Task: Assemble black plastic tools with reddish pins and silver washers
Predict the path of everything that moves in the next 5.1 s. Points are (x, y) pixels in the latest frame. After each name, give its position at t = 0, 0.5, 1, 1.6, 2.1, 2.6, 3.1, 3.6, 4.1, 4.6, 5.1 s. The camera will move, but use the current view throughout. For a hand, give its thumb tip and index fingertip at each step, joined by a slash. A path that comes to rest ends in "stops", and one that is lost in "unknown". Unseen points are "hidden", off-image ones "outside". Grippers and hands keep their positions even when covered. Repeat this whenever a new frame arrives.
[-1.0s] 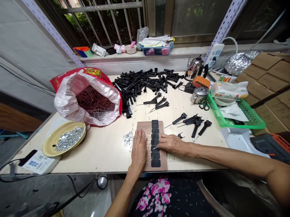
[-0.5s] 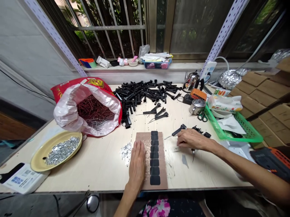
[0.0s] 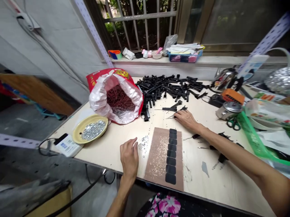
black plastic tool with pin: (181, 111) (183, 117) (169, 142) (175, 145) (177, 147) (177, 146) (180, 146) (185, 147) (189, 146) (190, 139) (187, 150)
left hand: (139, 144)/(139, 138) (138, 144)/(139, 143) (149, 139)/(149, 139) (153, 141)/(152, 140) (157, 142)/(157, 141) (160, 141)/(159, 141) (161, 141)/(160, 141) (162, 140)/(165, 141) (159, 140)/(161, 139) (159, 139)/(161, 143) (159, 139)/(161, 140)
right hand: (176, 118)/(175, 117) (177, 119)/(176, 119) (161, 143)/(157, 142) (165, 144)/(163, 145) (166, 144)/(164, 145) (167, 143)/(166, 147) (169, 143)/(168, 145) (174, 143)/(172, 143) (179, 143)/(178, 145) (179, 144)/(178, 147) (177, 154)/(176, 155)

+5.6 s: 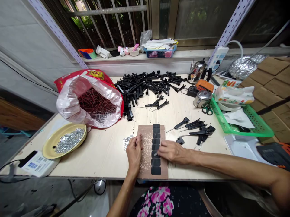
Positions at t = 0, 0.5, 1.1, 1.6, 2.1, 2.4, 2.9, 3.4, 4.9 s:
black plastic tool with pin: (163, 105) (163, 105) (163, 107) (159, 114) (143, 138) (147, 138) (150, 138) (153, 138) (164, 140)
left hand: (141, 137)/(143, 138) (134, 138)/(135, 135) (121, 142)/(123, 140) (120, 143)/(123, 142) (125, 141)/(126, 140) (129, 140)/(130, 141) (132, 139)/(131, 141) (135, 141)/(135, 140) (146, 139)/(147, 138)
right hand: (161, 147)/(163, 150) (164, 111)/(164, 112) (157, 109)/(158, 110) (152, 114)/(149, 114) (136, 142)/(130, 141) (139, 140)/(134, 139) (141, 140)/(137, 138) (144, 140)/(144, 140) (154, 140)/(152, 139)

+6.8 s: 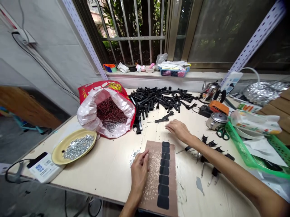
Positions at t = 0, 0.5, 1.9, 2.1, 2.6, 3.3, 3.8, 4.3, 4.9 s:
black plastic tool with pin: (161, 120) (162, 120) (162, 158) (162, 157) (168, 156) (171, 159) (182, 148) (181, 165) (203, 153)
left hand: (147, 155)/(148, 151) (127, 162)/(130, 158) (142, 156)/(141, 155) (143, 156)/(142, 153) (148, 157)/(148, 155) (153, 159)/(152, 158) (152, 154)/(149, 148) (150, 153)/(148, 148) (149, 153)/(147, 149)
right hand: (167, 128)/(167, 129) (156, 118)/(154, 117) (152, 159)/(147, 155) (153, 159)/(149, 156) (157, 157)/(156, 158) (159, 159)/(159, 161) (174, 151)/(172, 154) (171, 162)/(174, 159) (188, 152)/(190, 156)

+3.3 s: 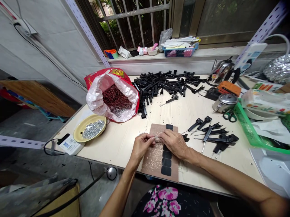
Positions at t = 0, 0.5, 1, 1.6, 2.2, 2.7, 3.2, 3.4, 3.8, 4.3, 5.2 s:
black plastic tool with pin: (172, 138) (185, 129) (182, 143) (205, 132) hidden hidden hidden hidden hidden hidden hidden
black plastic tool with pin: (171, 100) (171, 100) (171, 100) (171, 100) (172, 103) (176, 111) (163, 133) (166, 135) (169, 136) (172, 137) (174, 138)
left hand: (156, 138)/(155, 138) (155, 134)/(153, 130) (153, 134)/(152, 130) (152, 133)/(151, 130) (131, 138)/(133, 135) (139, 133)/(142, 132) (140, 131)/(142, 132) (145, 133)/(147, 135) (148, 135)/(149, 133) (151, 136)/(153, 136) (154, 136)/(154, 141)
right hand: (161, 138)/(162, 140) (176, 132)/(174, 135) (172, 141)/(176, 138) (189, 132)/(192, 136) (167, 102)/(166, 104) (171, 113)/(166, 110) (154, 133)/(150, 132) (155, 135)/(152, 134) (157, 136)/(156, 135) (159, 136)/(160, 137) (161, 138)/(162, 138)

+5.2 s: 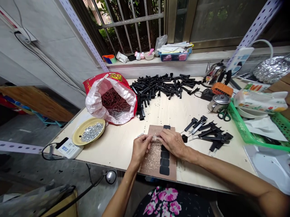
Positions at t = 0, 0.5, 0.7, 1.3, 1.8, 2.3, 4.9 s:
black plastic tool with pin: (171, 137) (172, 137) (173, 138) (182, 148) (183, 134) (204, 132) hidden
bunch of black tools with pins: (210, 133) (210, 133) (210, 133) (210, 133) (210, 133) (210, 133) outside
left hand: (152, 136)/(152, 141) (154, 136)/(154, 141) (155, 136)/(155, 141) (150, 136)/(150, 132) (150, 136)/(150, 132) (155, 135)/(154, 132) outside
right hand: (159, 138)/(160, 138) (160, 137)/(161, 138) (161, 139)/(160, 138) (172, 141)/(170, 146) (172, 142)/(172, 145) (189, 132)/(188, 134) outside

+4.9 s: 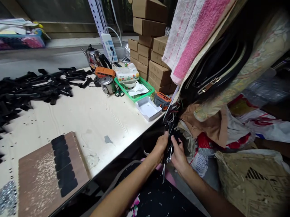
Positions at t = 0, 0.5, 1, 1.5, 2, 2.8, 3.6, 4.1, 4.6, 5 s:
handful of black plastic handles: hidden hidden hidden (31, 105) (34, 124) outside outside outside hidden outside
left hand: (169, 130)/(174, 137) (156, 136)/(158, 140) (35, 154)/(53, 144) outside outside outside outside outside outside outside
right hand: (174, 137)/(175, 135) (178, 139)/(174, 142) (55, 141)/(60, 138) (18, 105)/(23, 104) (42, 126)/(36, 122) (22, 120)/(30, 116) (22, 110)/(24, 107) outside unknown

